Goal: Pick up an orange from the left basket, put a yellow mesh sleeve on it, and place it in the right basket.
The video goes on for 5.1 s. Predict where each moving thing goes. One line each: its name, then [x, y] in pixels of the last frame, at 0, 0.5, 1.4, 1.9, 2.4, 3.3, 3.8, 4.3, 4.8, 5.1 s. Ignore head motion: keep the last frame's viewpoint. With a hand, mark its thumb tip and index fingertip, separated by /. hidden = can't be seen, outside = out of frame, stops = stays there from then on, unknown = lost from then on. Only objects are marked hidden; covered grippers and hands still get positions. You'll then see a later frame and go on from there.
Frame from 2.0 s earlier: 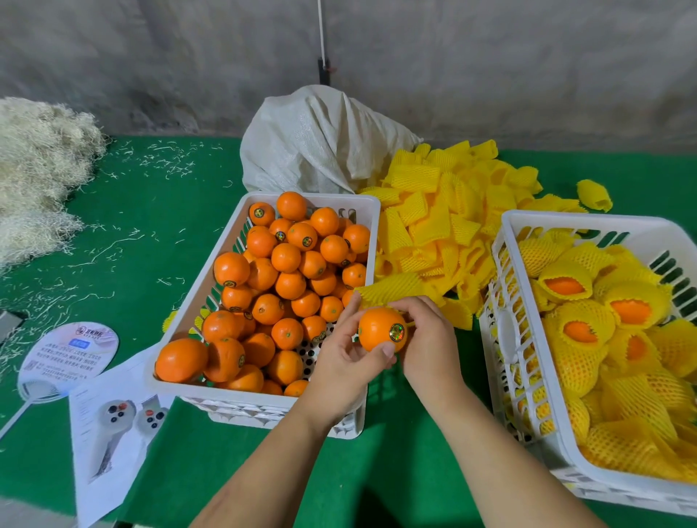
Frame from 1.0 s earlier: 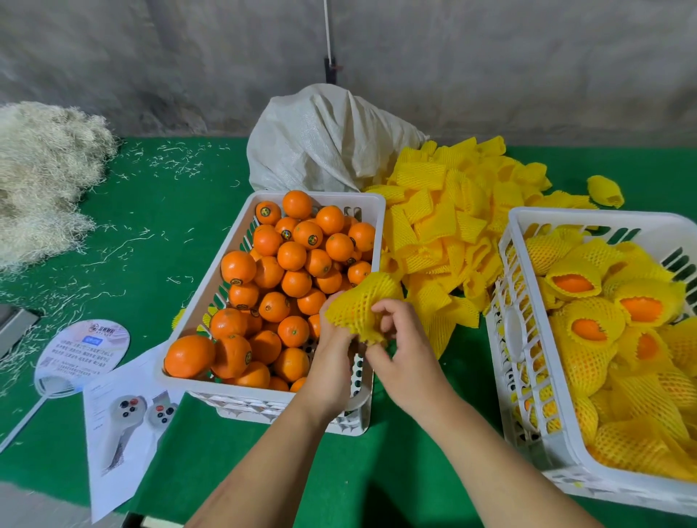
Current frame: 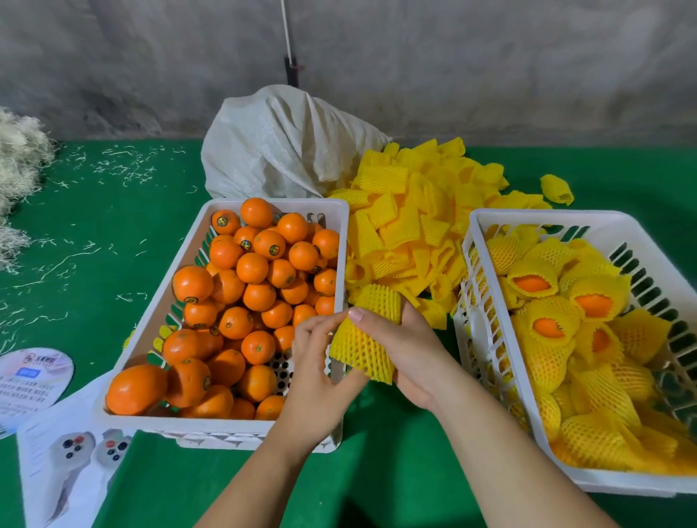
orange: [366, 340] [541, 235] [555, 236] stops
yellow mesh sleeve: [367, 333] [543, 230] [555, 234] stops
orange: hidden hidden hidden [282, 303] [331, 330] [310, 327] [322, 332] [339, 322] [359, 323] [365, 312]
yellow mesh sleeve: hidden [402, 334] [387, 335] [354, 318] [338, 299] [315, 319] [323, 317] [334, 312] [356, 315] [364, 310]
left hand: [366, 364]/[354, 314] [310, 324]/[291, 306] [269, 361]/[272, 326] [306, 297]/[280, 283] [340, 335]/[334, 320] [328, 332]/[300, 316] [335, 329]/[309, 311] [313, 323]/[310, 322] [337, 339]/[336, 327] [357, 360]/[352, 338]
right hand: [345, 308]/[359, 286] [508, 225]/[584, 233] [394, 351]/[390, 347] [356, 315]/[360, 314] [353, 322]/[347, 315] [331, 347]/[328, 340] [349, 324]/[345, 317] [322, 336]/[345, 292] [334, 342]/[374, 305] [364, 310]/[389, 287]

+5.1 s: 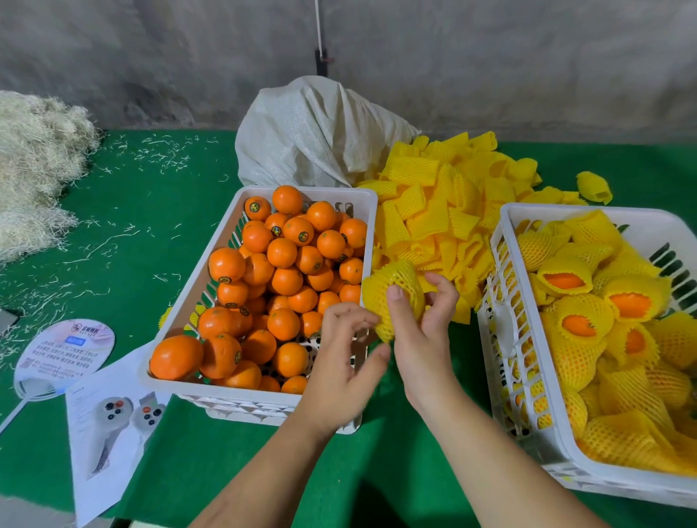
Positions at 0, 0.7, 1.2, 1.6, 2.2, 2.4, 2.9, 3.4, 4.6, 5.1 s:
orange: [392, 297] [556, 223] [569, 225] stops
yellow mesh sleeve: [392, 294] [557, 221] [569, 225] stops
orange: [295, 386] [295, 386] [295, 386] hidden hidden hidden [379, 309] [385, 318] [384, 312] [349, 309]
yellow mesh sleeve: hidden hidden hidden hidden [409, 360] [405, 376] [404, 298] [392, 289] [389, 283] [352, 294]
left hand: [383, 342]/[379, 320] [374, 331]/[377, 313] [348, 340]/[344, 315] [326, 387]/[325, 371] [321, 371]/[319, 365] [341, 370]/[326, 336] [379, 304]/[369, 290] [392, 313]/[375, 302] [382, 313]/[370, 291] [357, 297]/[339, 292]
right hand: [393, 292]/[418, 273] [515, 221]/[569, 213] [435, 326]/[433, 299] [432, 316]/[438, 293] [420, 341]/[429, 319] [418, 370]/[417, 372] [401, 305]/[405, 292] [397, 292]/[396, 285] [405, 295]/[399, 289] [368, 334]/[372, 307]

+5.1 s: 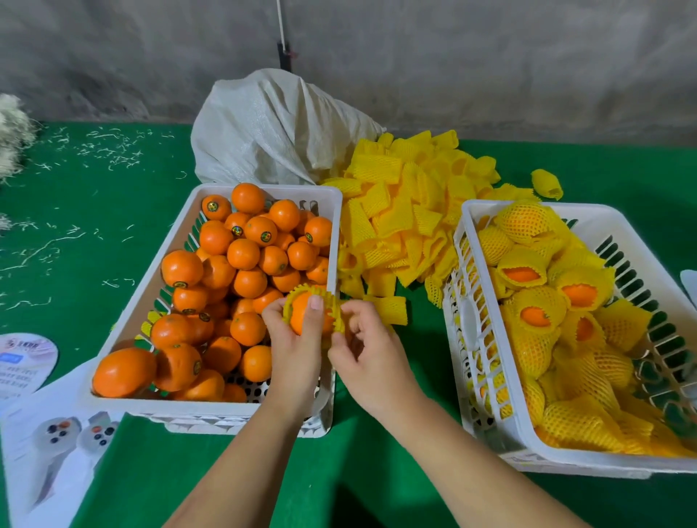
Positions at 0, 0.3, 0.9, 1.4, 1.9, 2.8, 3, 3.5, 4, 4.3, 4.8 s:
orange: [310, 312] [326, 305] [313, 308] [342, 316] [468, 260] [610, 283] stops
yellow mesh sleeve: [314, 296] [330, 291] [316, 299] [342, 313] [468, 260] [611, 278] stops
orange: [257, 363] [257, 363] [257, 363] [257, 363] [257, 363] [257, 363] [257, 363] [257, 363] [264, 350] [269, 342] [277, 327]
left hand: [320, 299]/[303, 294] [343, 311]/[314, 292] [330, 313]/[300, 290] [356, 334]/[324, 285] [352, 323]/[333, 289] [349, 324]/[333, 295] [348, 325]/[333, 294] [352, 320]/[334, 291] [278, 396]/[287, 371] [269, 360]/[277, 347] [297, 338]/[283, 311]
right hand: [333, 336]/[336, 308] [358, 304]/[353, 291] [338, 320]/[341, 303] [357, 278]/[344, 280] [472, 222]/[493, 220] [512, 303]/[530, 268] [520, 330]/[527, 291] [488, 287]/[514, 263] [357, 390]/[348, 352] [354, 377]/[355, 341] [374, 348]/[391, 325]

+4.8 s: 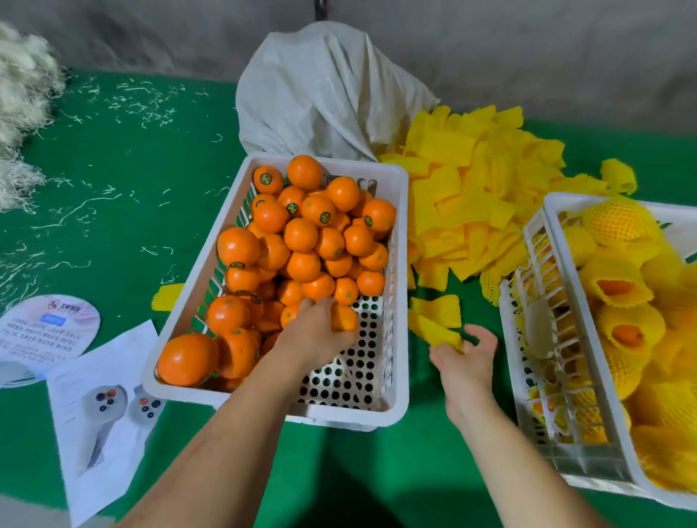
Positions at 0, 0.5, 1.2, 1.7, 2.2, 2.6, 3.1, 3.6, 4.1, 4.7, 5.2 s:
orange: [339, 319] [339, 315] [335, 346] [319, 314] [332, 310] [333, 313] [341, 311] [356, 319] [342, 308] [343, 301] [421, 307]
yellow mesh sleeve: [436, 331] [366, 287] [365, 300] [348, 291] [348, 295] [341, 295] [343, 299] [351, 312] [344, 309] [344, 298] [421, 304]
left hand: [359, 332]/[340, 300] [340, 315]/[344, 290] [324, 338]/[350, 313] [327, 303]/[313, 284] [355, 321]/[307, 281] [338, 332]/[324, 295] [359, 317]/[321, 302] [364, 332]/[358, 310] [313, 290]/[341, 287] [363, 337]/[352, 297] [412, 399]/[384, 295]
right hand: [437, 348]/[458, 326] [376, 318]/[361, 314] [361, 327]/[357, 310] [346, 331]/[348, 325] [359, 334]/[364, 332] [349, 329]/[359, 308] [365, 327]/[364, 322] [374, 335]/[361, 320] [308, 355]/[357, 280] [332, 339]/[365, 279] [409, 343]/[453, 286]

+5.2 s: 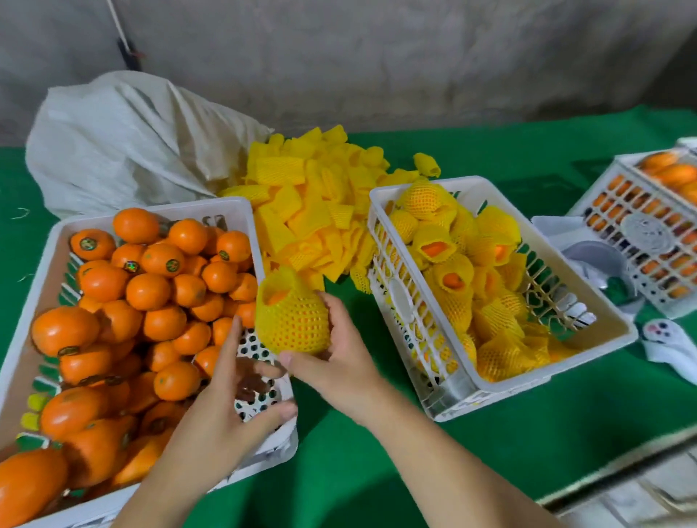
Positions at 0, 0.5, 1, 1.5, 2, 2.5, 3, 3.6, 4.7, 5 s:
orange: [293, 318] [426, 317] [541, 317] stops
yellow mesh sleeve: [293, 315] [426, 316] [541, 317] stops
orange: hidden hidden hidden hidden hidden [234, 349] [242, 355] [247, 359] [234, 365] [225, 374]
yellow mesh sleeve: [319, 319] [319, 319] [319, 319] [314, 321] [305, 334] [294, 316] [287, 318] [255, 310] [239, 322] [229, 333]
left hand: [291, 404]/[243, 320] [263, 372]/[248, 331] [240, 360]/[210, 322] [218, 372]/[227, 341] [216, 375]/[225, 346] [253, 353]/[231, 339] [257, 353]/[237, 326] [254, 362]/[251, 336] [240, 352]/[234, 326] [217, 344]/[229, 336]
right hand: [274, 355]/[302, 289] [439, 310]/[460, 279] [349, 330]/[353, 280] [325, 337]/[327, 327] [306, 346]/[303, 342] [295, 299]/[298, 323] [290, 312]/[275, 325] [264, 333]/[258, 330] [267, 343]/[251, 336] [231, 379]/[221, 367]

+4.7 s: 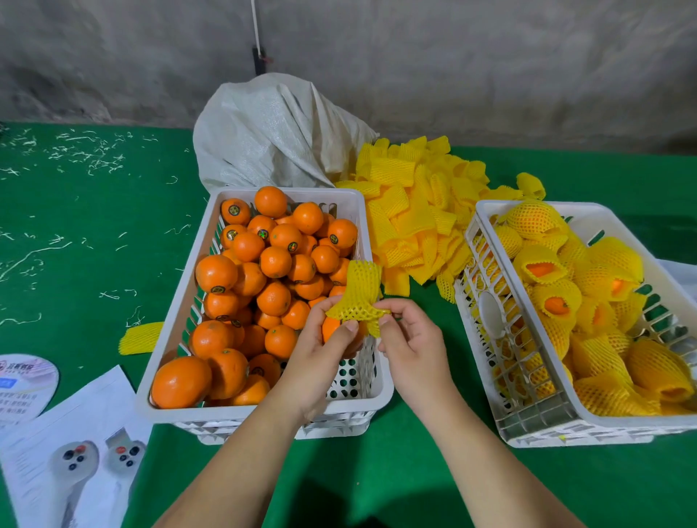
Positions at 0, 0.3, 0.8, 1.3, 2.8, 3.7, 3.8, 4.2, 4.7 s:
orange: [342, 332] [333, 338] [340, 320] [346, 315] [355, 323] [587, 224] stops
yellow mesh sleeve: [359, 294] [350, 302] [349, 289] [358, 304] [355, 321] [587, 223] stops
orange: hidden hidden hidden hidden hidden [299, 313] [299, 313] [299, 312] [352, 294]
left hand: [358, 320]/[353, 298] [337, 310]/[346, 305] [350, 315]/[349, 302] [348, 324]/[344, 294] [352, 333]/[342, 286] [279, 361]/[301, 328] [284, 348]/[302, 323] [287, 342]/[308, 328] [348, 290]/[351, 278]
right hand: [382, 318]/[372, 307] [352, 340]/[344, 328] [384, 316]/[373, 305] [352, 337]/[366, 315] [353, 313]/[355, 292] [476, 278]/[521, 235] [473, 290]/[500, 236] [472, 299]/[480, 253] [432, 238]/[437, 226]

